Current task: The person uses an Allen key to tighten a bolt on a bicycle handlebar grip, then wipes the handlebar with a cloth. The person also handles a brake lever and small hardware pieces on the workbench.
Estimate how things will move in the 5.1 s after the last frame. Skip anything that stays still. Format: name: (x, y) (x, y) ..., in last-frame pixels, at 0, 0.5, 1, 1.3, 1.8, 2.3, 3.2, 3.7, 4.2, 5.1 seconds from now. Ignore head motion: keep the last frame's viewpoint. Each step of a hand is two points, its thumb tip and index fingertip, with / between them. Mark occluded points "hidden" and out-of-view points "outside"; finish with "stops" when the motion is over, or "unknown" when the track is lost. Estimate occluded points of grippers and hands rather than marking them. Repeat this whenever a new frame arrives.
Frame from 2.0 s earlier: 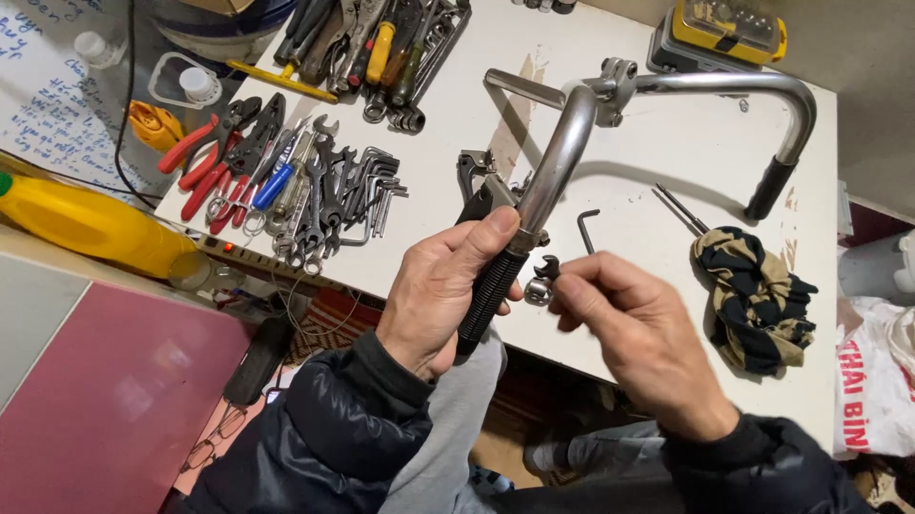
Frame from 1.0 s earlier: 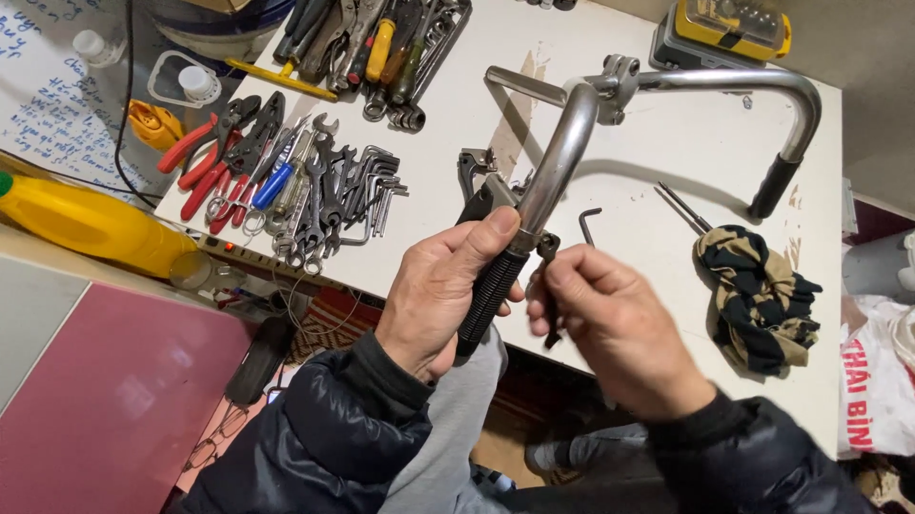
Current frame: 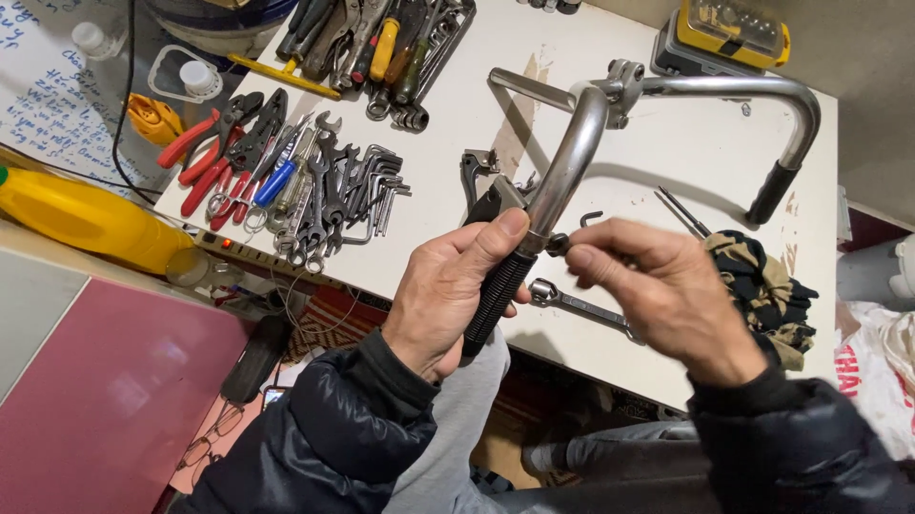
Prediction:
small black open-end wrench: (565, 248) (568, 309) (569, 247) (560, 292) (580, 268) (571, 243) (578, 263) (574, 247) (576, 250) (537, 330)
right hand: (573, 259)/(559, 258) (563, 285)/(555, 312) (581, 255)/(574, 251) (558, 269)/(545, 284) (584, 274)/(571, 298) (583, 252)/(575, 243) (587, 271)/(577, 285) (583, 257)/(574, 248) (586, 257)/(576, 242) (547, 277)/(537, 307)

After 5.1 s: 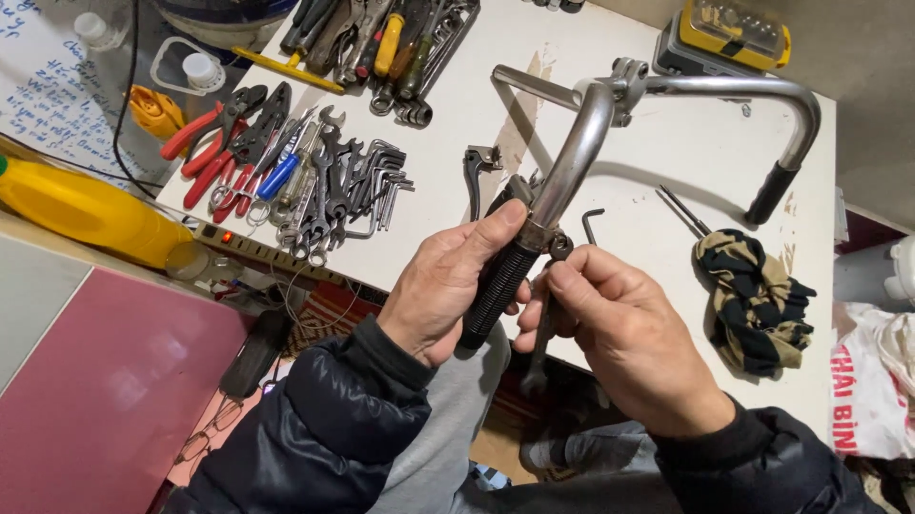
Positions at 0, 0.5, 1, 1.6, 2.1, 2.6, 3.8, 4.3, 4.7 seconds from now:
small black open-end wrench: (545, 320) (577, 242) (575, 234) (553, 320) (611, 259) (571, 240) (574, 245) (573, 271) (549, 325)
left hand: (515, 210)/(542, 243) (513, 207)/(544, 234) (514, 206)/(541, 237) (516, 208)/(541, 239) (515, 207)/(539, 240) (513, 212)/(545, 236) (510, 209)/(534, 242) (510, 209)/(538, 244) (513, 211)/(524, 254)
right hand: (555, 268)/(544, 298) (586, 251)/(573, 247) (586, 242)/(580, 228) (561, 264)/(559, 289) (582, 273)/(577, 242) (577, 257)/(576, 230) (581, 255)/(567, 257) (563, 259)/(547, 255) (561, 264)/(555, 292)

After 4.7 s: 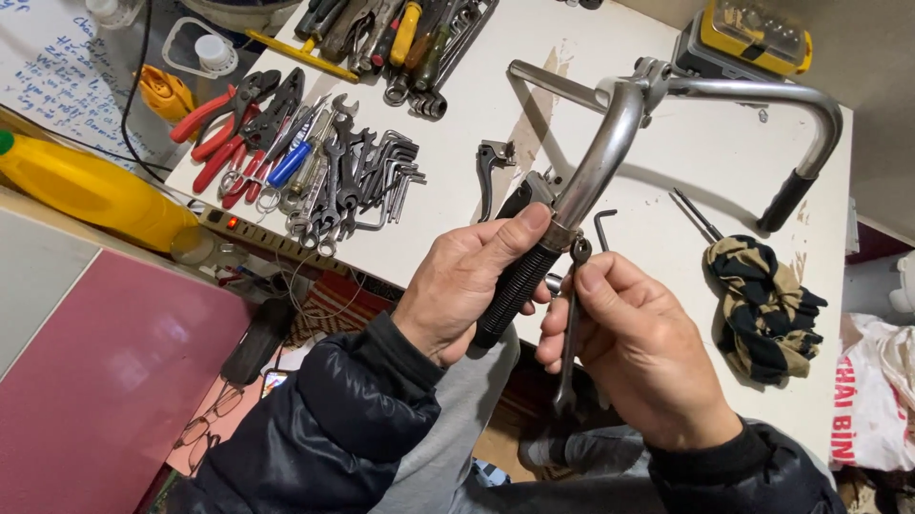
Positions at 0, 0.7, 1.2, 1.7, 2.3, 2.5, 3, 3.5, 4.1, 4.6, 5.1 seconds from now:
small black open-end wrench: (570, 331) (602, 248) (596, 243) (580, 301) (600, 257) (596, 250) (586, 278) (597, 299) (622, 255) (580, 255) (609, 253)
left hand: (541, 214)/(547, 258) (541, 216)/(562, 250) (541, 217)/(560, 251) (541, 223)/(559, 258) (537, 223)/(566, 247) (536, 222)/(564, 250) (540, 223)/(561, 256) (524, 214)/(557, 238) stops
right hand: (585, 270)/(578, 298) (608, 255)/(607, 251) (607, 253)/(603, 234) (582, 274)/(574, 288) (604, 265)/(600, 265) (607, 260)/(605, 252) (584, 266)/(575, 277) (598, 274)/(590, 300) (591, 262)/(599, 237) (575, 271)/(581, 255) (606, 271)/(590, 256)

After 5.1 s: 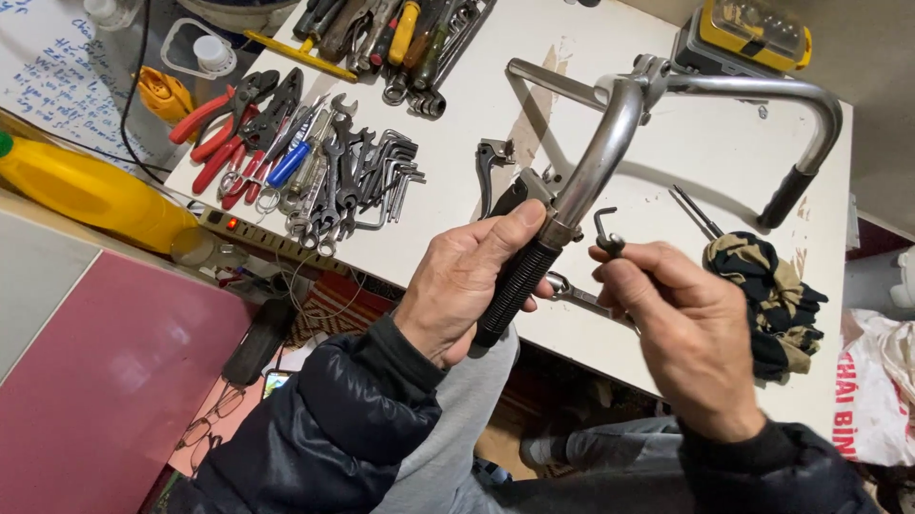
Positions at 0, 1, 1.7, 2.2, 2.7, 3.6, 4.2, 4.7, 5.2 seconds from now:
small black open-end wrench: (615, 253) (585, 283) (599, 255) (596, 236) (587, 237) (617, 251) (591, 241) (582, 244) (579, 280)
left hand: (533, 211)/(564, 234) (535, 211)/(565, 237) (528, 207)/(560, 240) (530, 211)/(560, 237) (531, 211)/(559, 235) (530, 212)/(562, 233) (526, 218)/(551, 217) (531, 213)/(562, 237) (526, 215)/(552, 241)
right hand: (611, 270)/(595, 255) (580, 264)/(566, 267) (601, 262)/(589, 270) (602, 248)/(590, 232) (599, 253)/(578, 238) (617, 263)/(601, 242) (598, 257)/(586, 228) (583, 259)/(572, 248) (582, 266)/(578, 270)

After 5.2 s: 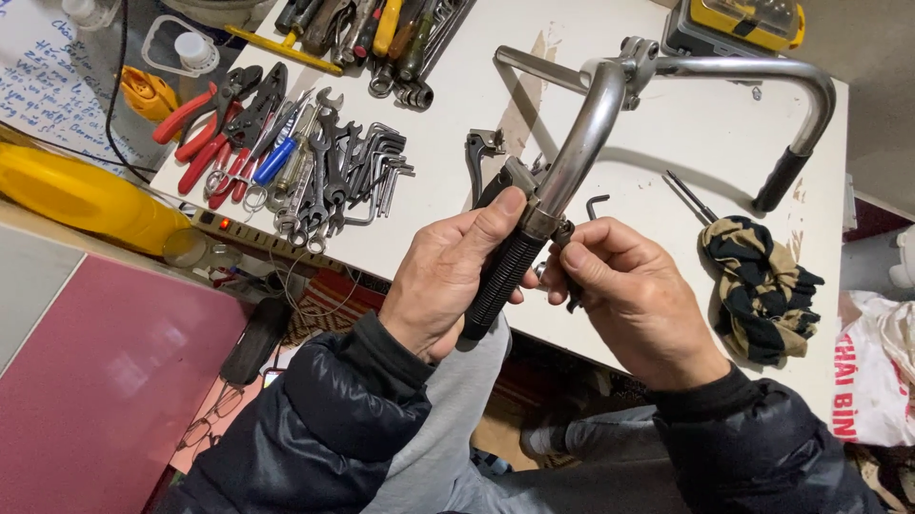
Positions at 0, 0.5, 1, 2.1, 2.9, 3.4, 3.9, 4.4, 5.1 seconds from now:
small black open-end wrench: (568, 268) (558, 279) (608, 277) (597, 239) (623, 249) (618, 254) (622, 241) (628, 245) (589, 244)
left hand: (510, 204)/(539, 229) (513, 202)/(538, 239) (501, 199)/(540, 226) (521, 256)/(522, 225) (524, 216)/(539, 183) (523, 216)/(539, 186) (532, 215)/(544, 184) stops
right hand: (570, 254)/(566, 258) (563, 257)/(564, 267) (554, 268)/(566, 227) (564, 238)/(552, 212) (582, 239)/(565, 213) (565, 249)/(570, 218) (586, 232)/(573, 222) (638, 242)/(601, 239) (593, 260)/(588, 239)

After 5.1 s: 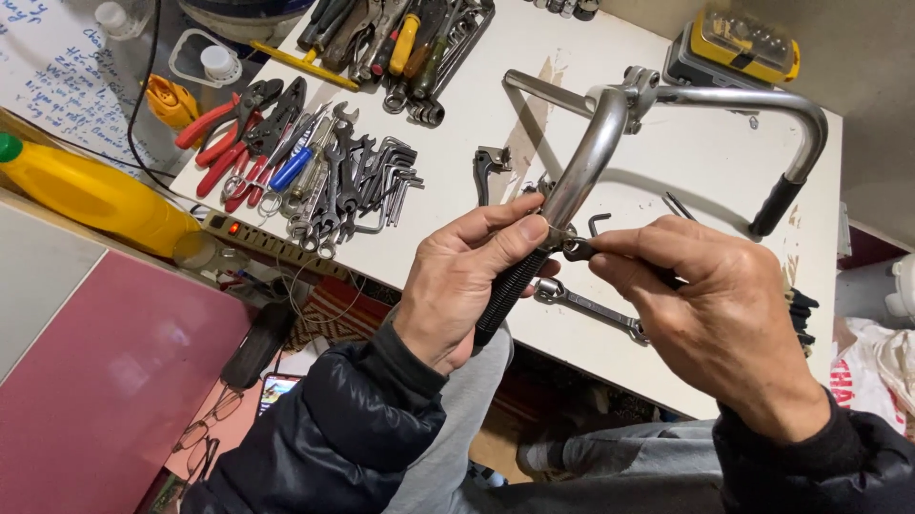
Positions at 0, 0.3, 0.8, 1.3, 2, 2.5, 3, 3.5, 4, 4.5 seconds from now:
small black open-end wrench: (589, 253) (579, 254) (604, 262) (590, 255) (578, 308) (589, 256) (585, 253) (574, 302) (583, 245) (579, 244)
right hand: (592, 267)/(588, 248) (580, 272)/(573, 260) (608, 276)/(606, 262) (596, 266)/(585, 272) (580, 277)/(564, 289) (594, 264)/(585, 282) (588, 265)/(577, 275) (577, 270)/(561, 285) (589, 256)/(576, 260) (582, 254)/(573, 265)

